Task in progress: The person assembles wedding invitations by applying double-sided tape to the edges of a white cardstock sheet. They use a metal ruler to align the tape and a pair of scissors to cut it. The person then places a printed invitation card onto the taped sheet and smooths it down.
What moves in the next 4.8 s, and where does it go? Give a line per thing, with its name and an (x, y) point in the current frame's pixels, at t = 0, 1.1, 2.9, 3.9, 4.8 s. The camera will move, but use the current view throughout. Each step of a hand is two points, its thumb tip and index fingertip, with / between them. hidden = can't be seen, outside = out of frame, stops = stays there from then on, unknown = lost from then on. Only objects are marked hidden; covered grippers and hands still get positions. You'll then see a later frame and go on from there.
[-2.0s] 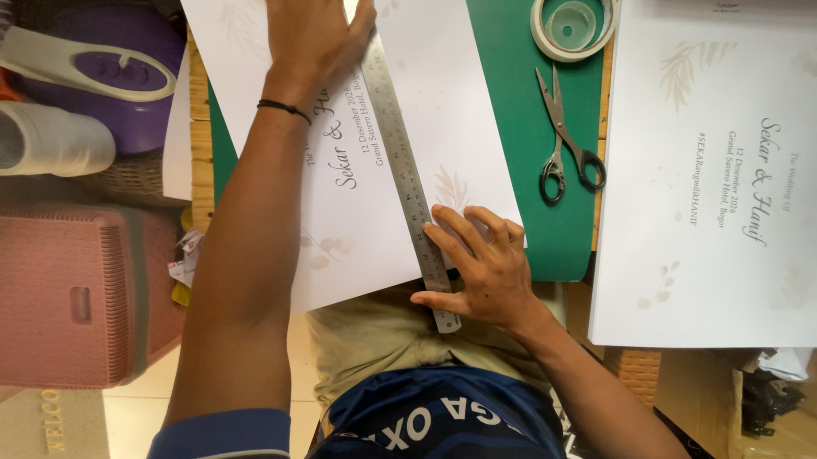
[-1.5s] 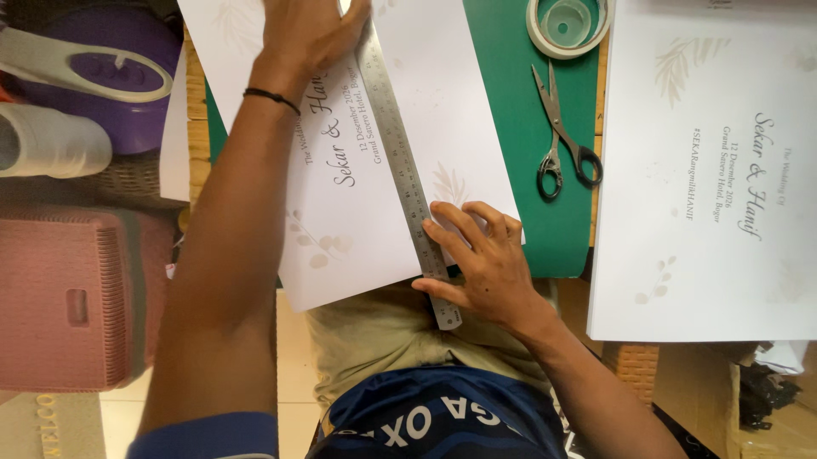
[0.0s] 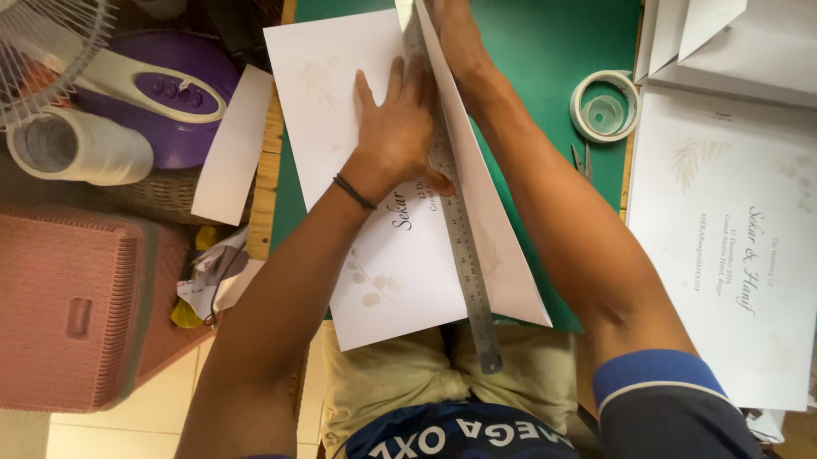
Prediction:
printed wedding invitation sheet: (398, 176) (405, 153) (375, 166) (383, 154) (396, 230)
metal ruler: (449, 191) (566, 180) (441, 195) (509, 194) (492, 162)
left hand: (442, 201)/(424, 72) (435, 166)/(394, 95) (455, 259)/(419, 130) (437, 284)/(462, 249) (358, 122)/(316, 73)
right hand: outside (601, 336)/(590, 274) unknown

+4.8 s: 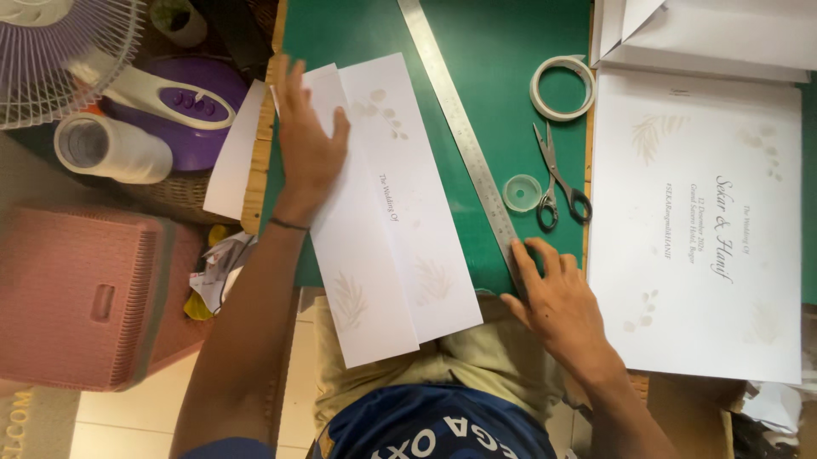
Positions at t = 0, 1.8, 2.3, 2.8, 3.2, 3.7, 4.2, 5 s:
printed wedding invitation sheet: (380, 208) (369, 178) (371, 172) (372, 172) (377, 176) (379, 179) (380, 170) (361, 169)
metal ruler: (462, 138) (420, 186) (422, 184) (428, 184) (435, 195) (443, 195) (440, 178) (431, 167)
right hand: (500, 300)/(511, 244) (431, 309)/(453, 249) (433, 304)/(450, 251) (449, 339)/(460, 267) (509, 216)/(466, 202) (419, 72)/(414, 69) (478, 331)/(466, 306) (483, 278)/(482, 235)

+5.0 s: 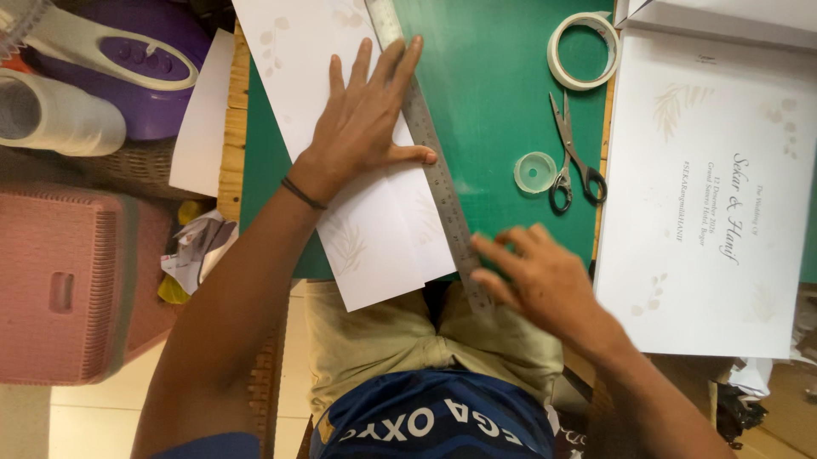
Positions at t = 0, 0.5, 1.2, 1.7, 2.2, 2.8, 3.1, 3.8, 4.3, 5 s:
printed wedding invitation sheet: (347, 147) (352, 149) (351, 141) (352, 128) (447, 169) (776, 251) (776, 251) hidden hidden hidden
metal ruler: (425, 147) (420, 168) (421, 156) (440, 144) (500, 149) stops
small clear round plastic lid: (535, 172) (444, 136) (456, 203) (541, 131) stops
left hand: (437, 170)/(408, 57) (435, 201)/(402, 90) (434, 199)/(389, 75) (451, 245)/(417, 147) (476, 351)/(475, 275) (449, 235)/(457, 167) (441, 229)/(448, 166) stops
right hand: (482, 270)/(482, 225) (455, 165)/(435, 142) (468, 229)/(459, 213) (447, 332)/(449, 320) (508, 320)/(496, 342) (685, 365)/(652, 371) (617, 351)/(587, 319) (609, 359)/(586, 327) (609, 360)/(602, 334) (609, 357)/(595, 335)

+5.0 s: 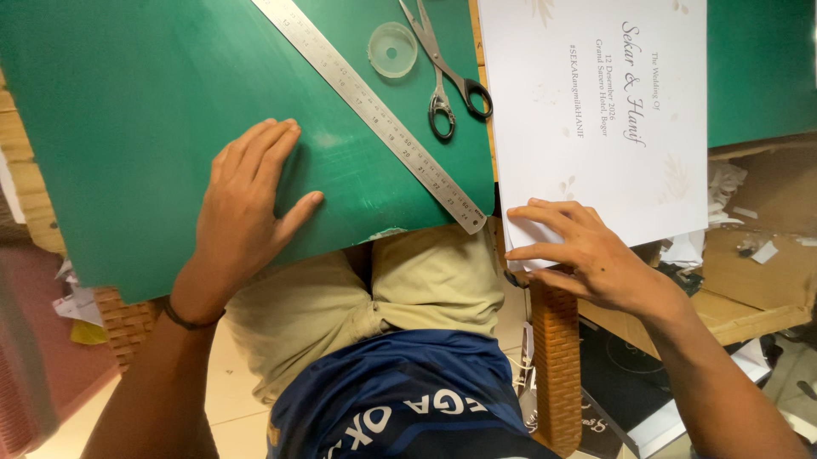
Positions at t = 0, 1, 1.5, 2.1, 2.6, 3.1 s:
small clear round plastic lid: (392, 50) (392, 50) (412, 45) (437, 38) (443, 35) (443, 35)
roll of double-sided tape: outside outside outside outside outside (332, 80)
printed wedding invitation sheet: (597, 89) (676, 155) (274, 231) (186, 291) (162, 287) (163, 249)
left hand: (317, 197)/(294, 129) (355, 218)/(335, 139) (117, 300)/(119, 271) outside/(5, 324) outside outside
right hand: (534, 277)/(515, 260) (638, 232)/(644, 210) (341, 221)/(302, 208) (449, 33)/(445, 19) (315, 70)/(311, 51) (359, 146)/(353, 122)

